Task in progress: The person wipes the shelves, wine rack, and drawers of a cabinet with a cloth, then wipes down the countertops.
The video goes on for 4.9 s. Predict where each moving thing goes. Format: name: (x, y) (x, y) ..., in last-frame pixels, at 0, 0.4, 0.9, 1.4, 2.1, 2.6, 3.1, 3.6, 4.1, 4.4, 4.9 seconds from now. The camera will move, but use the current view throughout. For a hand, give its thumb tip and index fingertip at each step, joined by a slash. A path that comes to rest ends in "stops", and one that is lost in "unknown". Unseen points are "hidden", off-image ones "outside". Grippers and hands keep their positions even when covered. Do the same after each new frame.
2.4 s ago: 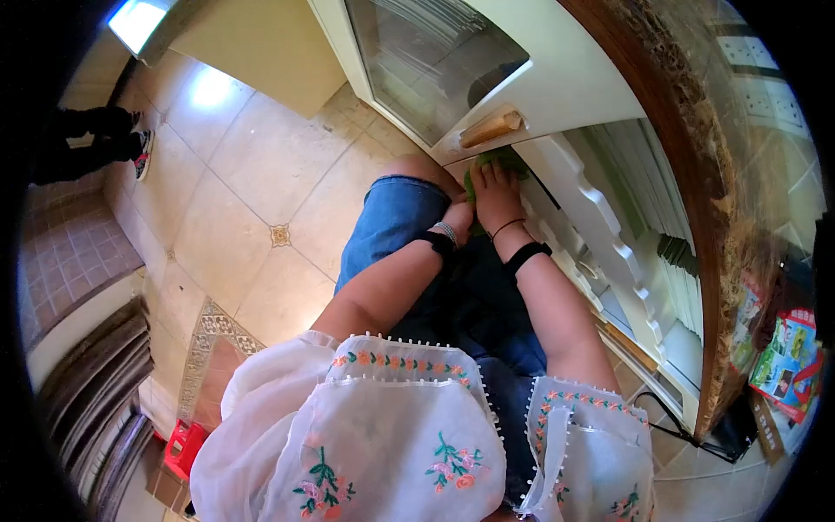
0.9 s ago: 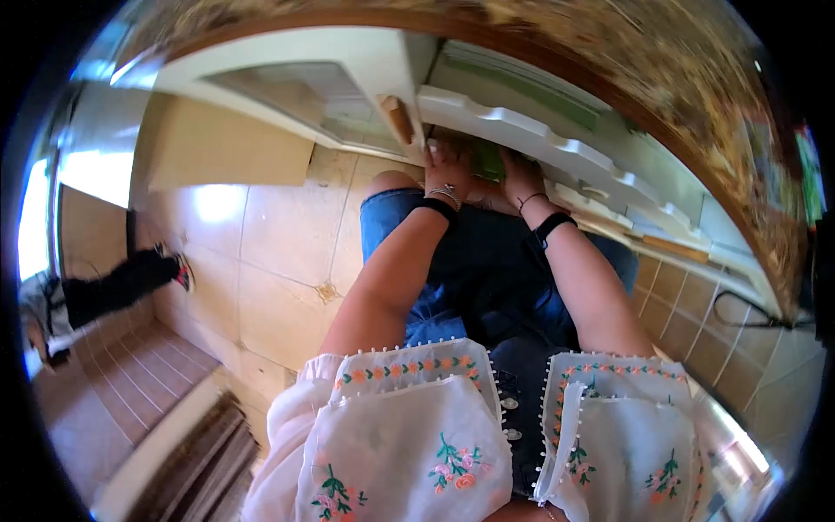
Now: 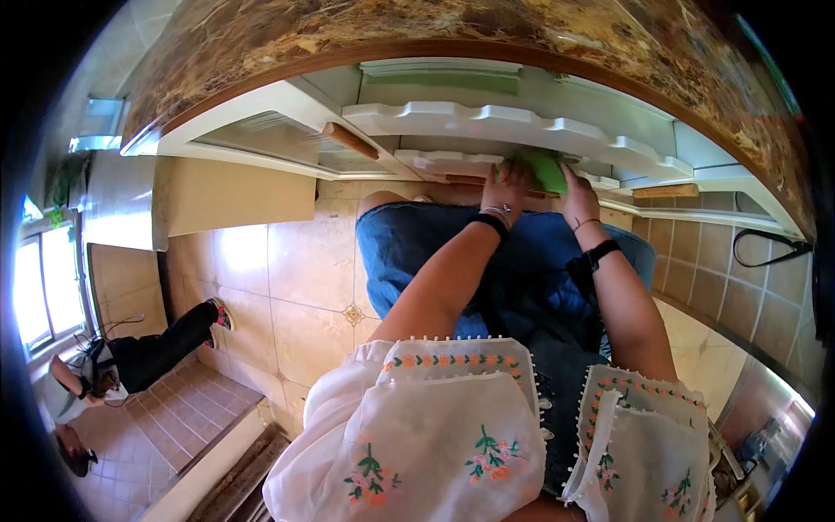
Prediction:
green cleaning cloth: (543, 171) (524, 161) (526, 158) (535, 167) (536, 164) (522, 215) (495, 162) (498, 162) (504, 189) (545, 225) (577, 186)
left hand: (518, 185)/(525, 164) (507, 184)/(507, 161) (512, 197)/(513, 163) (531, 199)/(528, 162) (517, 170)/(520, 155) (501, 214)/(508, 203) (481, 175)/(483, 150) (480, 166)/(481, 144) (484, 177)/(485, 153) (521, 217)/(526, 195) (554, 196)/(553, 182)
right hand: (560, 188)/(557, 159) (516, 175)/(510, 145) (530, 172)/(522, 147) (547, 190)/(552, 160) (558, 186)/(551, 160) (537, 220)/(526, 195) (511, 174)/(505, 147) (517, 179)/(511, 151) (523, 210)/(522, 186) (555, 220)/(560, 200) (584, 177)/(592, 160)

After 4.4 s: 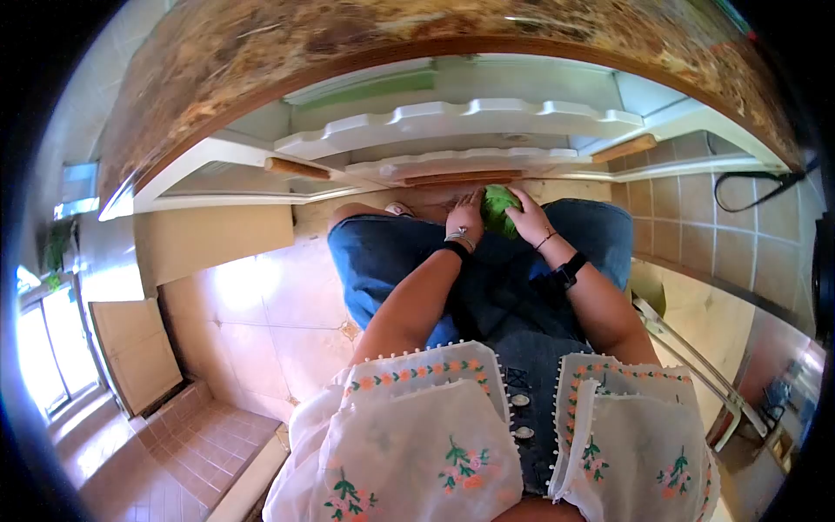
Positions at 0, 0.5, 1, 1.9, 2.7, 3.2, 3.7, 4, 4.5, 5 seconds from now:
green cleaning cloth: (498, 209) (521, 163) (489, 152) (528, 174) (539, 182) (537, 187) (537, 212) (551, 191) (528, 174) (529, 180)
left hand: (472, 206)/(474, 183) (500, 178)/(497, 164) (488, 188)/(487, 178) (524, 197)/(521, 187) (520, 210)/(521, 199) (494, 189)/(494, 180) (497, 189)/(502, 180) (525, 204)/(525, 197) (526, 198)/(517, 191) (527, 206)/(521, 200)
right hand: (505, 202)/(508, 180) (527, 151)/(532, 132) (490, 152)/(486, 135) (529, 159)/(540, 147) (553, 160)/(564, 157) (563, 177)/(560, 158) (557, 211)/(561, 204) (568, 162)/(557, 161) (538, 167)/(538, 149) (542, 170)/(540, 155)

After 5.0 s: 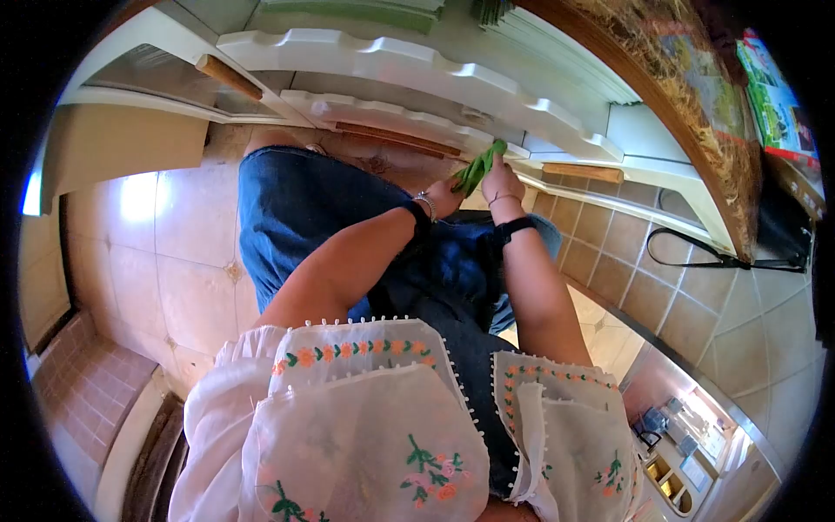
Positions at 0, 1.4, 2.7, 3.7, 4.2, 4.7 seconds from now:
green cleaning cloth: (478, 168) (478, 162) (496, 167) (489, 174) (487, 168) (486, 166)
left hand: (466, 193)/(460, 184) (461, 178)/(458, 167) (467, 182)/(469, 169) (468, 184)/(470, 173) (471, 185)/(473, 174) (468, 179)/(469, 168)
right hand: (496, 164)/(498, 148) (496, 164)/(502, 145) (510, 161)/(523, 145) (512, 168)/(521, 158) (509, 160)/(523, 152) (506, 160)/(517, 156)

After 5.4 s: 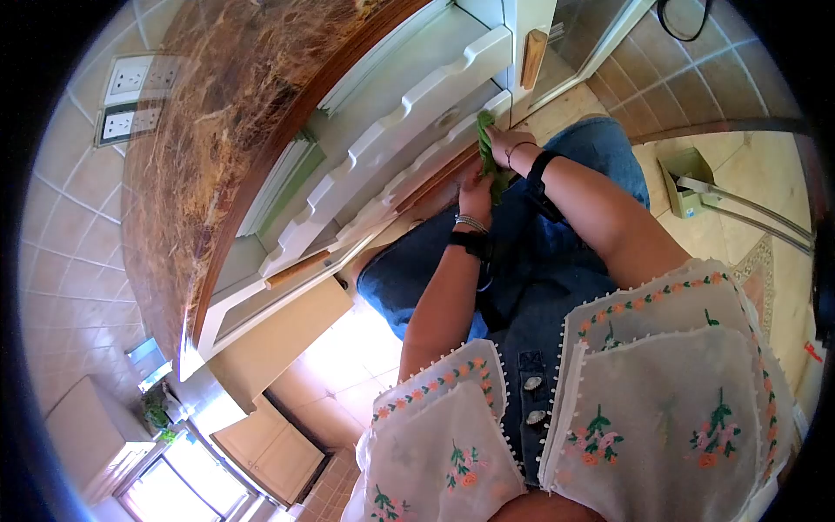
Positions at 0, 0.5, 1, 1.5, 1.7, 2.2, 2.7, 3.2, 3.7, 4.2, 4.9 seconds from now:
green cleaning cloth: (488, 151) (479, 158) (478, 152) (475, 160) (453, 155) (336, 176) (359, 194) (348, 187) (449, 108) (398, 151) (318, 221)
left hand: (488, 174)/(482, 163) (475, 179)/(472, 169) (470, 182)/(466, 172) (459, 192)/(455, 177) (431, 190)/(422, 170) (354, 195)/(310, 182) (338, 192)/(304, 178) (340, 186)/(317, 175) (428, 116)/(415, 81) (374, 185)/(372, 175) (309, 274)/(299, 269)
right hand: (501, 148)/(487, 125) (493, 132)/(482, 116) (491, 125)/(478, 108) (488, 137)/(477, 113) (477, 133)/(471, 99) (362, 182)/(330, 156) (330, 179)/(324, 166) (348, 181)/(324, 177) (466, 86)/(439, 65) (417, 135)/(395, 120) (326, 273)/(311, 273)

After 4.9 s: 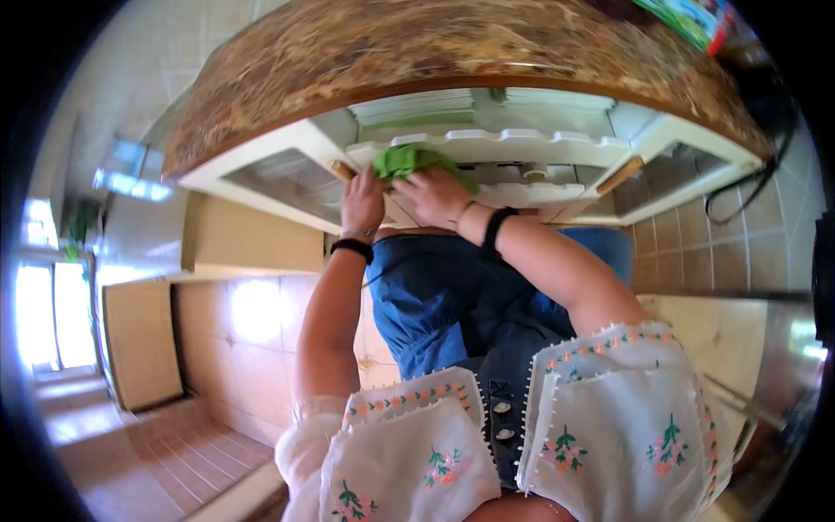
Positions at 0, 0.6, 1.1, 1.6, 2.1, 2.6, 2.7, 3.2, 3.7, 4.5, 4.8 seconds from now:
green cleaning cloth: (412, 164) (432, 158) (574, 141) (573, 148) (482, 160) (363, 180) (365, 179) (346, 165) (371, 180) (243, 213) (271, 203)
left hand: (365, 204)/(359, 194) (450, 176)/(422, 155) (590, 187)/(583, 148) (567, 183)/(565, 157) (468, 193)/(460, 169) (377, 186)/(344, 174) (382, 185)/(346, 175) (362, 178)/(327, 174) (379, 195)/(351, 189) (216, 180)/(202, 190) (252, 166)/(231, 173)
right hand: (391, 207)/(375, 199) (461, 186)/(446, 167) (604, 170)/(597, 151) (585, 175)/(583, 147) (494, 197)/(475, 165) (388, 208)/(363, 181) (393, 206)/(368, 181) (384, 194)/(352, 165) (405, 210)/(381, 184) (305, 221)/(272, 201) (334, 214)/(305, 191)

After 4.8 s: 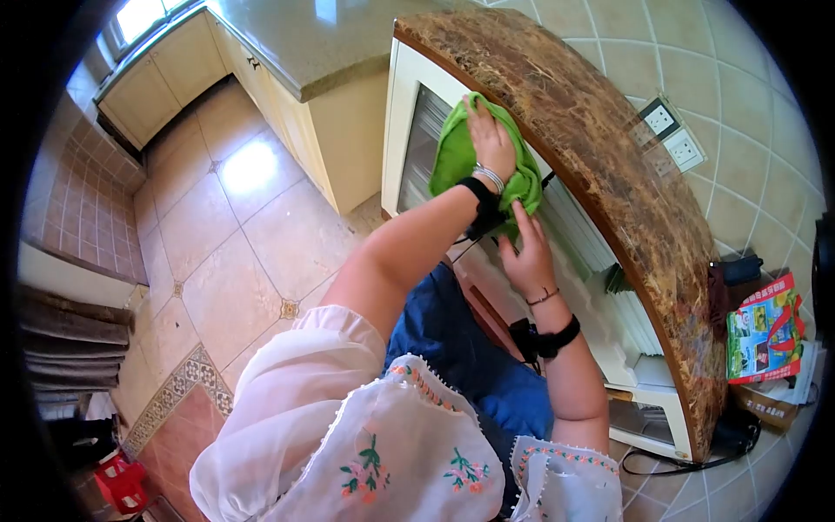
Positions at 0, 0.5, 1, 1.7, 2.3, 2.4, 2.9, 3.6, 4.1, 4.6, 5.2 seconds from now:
green cleaning cloth: (483, 164) (505, 200) (457, 128) (446, 153) (484, 224) (479, 230) (483, 263) (531, 327) (534, 369) (492, 357) (504, 329)
left hand: (505, 126)/(487, 102) (549, 165)/(527, 129) (456, 57)/(435, 50) (418, 91)/(433, 88) (511, 176)/(487, 149) (502, 181)/(483, 162) (481, 206)/(479, 205) (531, 264)/(550, 278) (529, 331)/(542, 339) (483, 327)/(498, 329) (496, 279)/(506, 284)
right hand: (509, 240)/(521, 205) (512, 283)/(522, 243) (466, 203)/(478, 163) (460, 217)/(458, 184) (497, 309)/(494, 281) (494, 309)/(490, 280) (500, 314)/(497, 286) (554, 366)/(556, 340) (554, 395)/(557, 373) (510, 386)/(503, 377) (524, 354)/(523, 344)

